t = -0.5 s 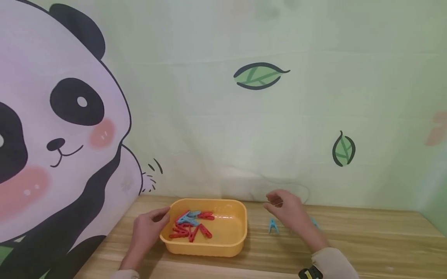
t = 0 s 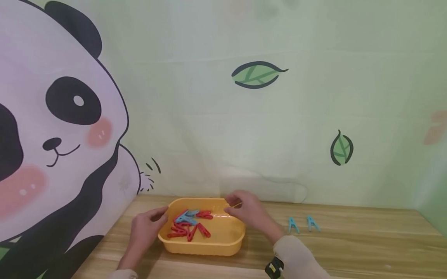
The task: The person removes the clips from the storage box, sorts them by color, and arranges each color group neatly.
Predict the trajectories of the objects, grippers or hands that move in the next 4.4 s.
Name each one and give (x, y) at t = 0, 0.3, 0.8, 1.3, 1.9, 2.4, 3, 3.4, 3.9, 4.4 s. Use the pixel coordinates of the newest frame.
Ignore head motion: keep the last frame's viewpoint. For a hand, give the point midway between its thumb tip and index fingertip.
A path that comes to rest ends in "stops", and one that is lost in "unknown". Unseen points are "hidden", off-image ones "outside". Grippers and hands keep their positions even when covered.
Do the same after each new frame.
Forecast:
blue clothespin: (183, 218) (183, 218) (183, 218) (183, 218) (183, 218) (185, 218) (185, 215) (196, 209) (220, 206) (243, 211)
right hand: (223, 201) (208, 200) (199, 199) (196, 204) (192, 213) (191, 216) (193, 211) (201, 204) (223, 203) (245, 206)

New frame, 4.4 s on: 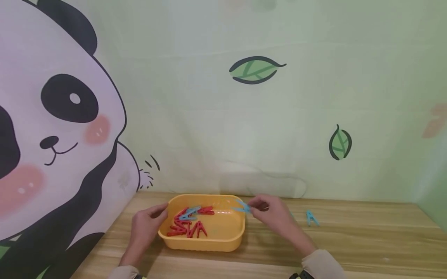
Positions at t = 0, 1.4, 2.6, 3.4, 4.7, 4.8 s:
blue clothespin: (242, 207) (275, 235) (269, 242) (272, 241) stops
right hand: (244, 202) (272, 223) (266, 228) (266, 228) (266, 225) (266, 224)

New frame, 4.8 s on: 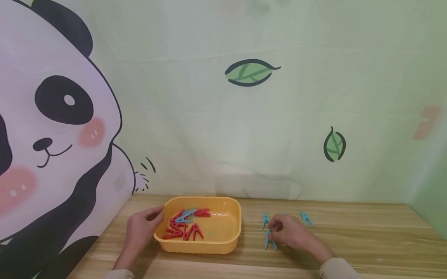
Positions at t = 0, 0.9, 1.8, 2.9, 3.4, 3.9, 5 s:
blue clothespin: (182, 219) (182, 219) (182, 219) (182, 219) (185, 223) (186, 223) (197, 202)
right hand: (262, 226) (225, 205) (189, 206) (185, 215) (186, 215) (187, 216) (198, 199)

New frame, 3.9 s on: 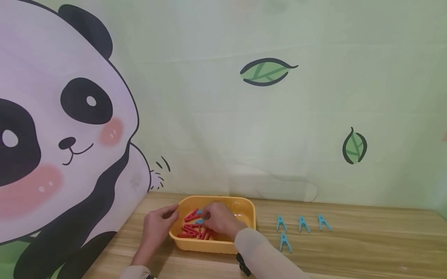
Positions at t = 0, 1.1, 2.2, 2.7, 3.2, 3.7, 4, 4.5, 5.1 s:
blue clothespin: (200, 222) (211, 202) (282, 214) (301, 224) (307, 234) (309, 243) stops
right hand: (201, 215) (212, 199) (276, 210) (293, 220) (300, 227) (302, 233) stops

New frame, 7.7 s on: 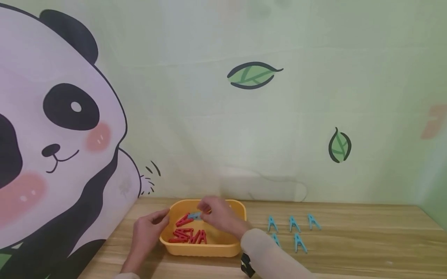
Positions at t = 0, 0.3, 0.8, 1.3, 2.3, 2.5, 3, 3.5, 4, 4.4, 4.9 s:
blue clothespin: (196, 215) (196, 215) (194, 216) (198, 218) (202, 209) (208, 209) (233, 214) (267, 221) (295, 221) (312, 226) (320, 238)
right hand: (199, 207) (198, 208) (196, 210) (198, 215) (204, 207) (210, 208) (235, 212) (265, 219) (290, 221) (306, 224) (314, 234)

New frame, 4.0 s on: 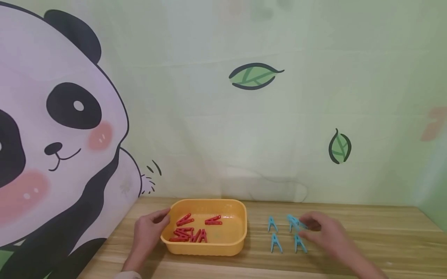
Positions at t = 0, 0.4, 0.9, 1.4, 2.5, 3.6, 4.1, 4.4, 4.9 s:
blue clothespin: (295, 222) (312, 227) (320, 238) (322, 240) stops
right hand: (290, 221) (306, 225) (313, 234) (314, 236) (312, 236) (312, 234) (286, 213) (254, 211) (221, 210)

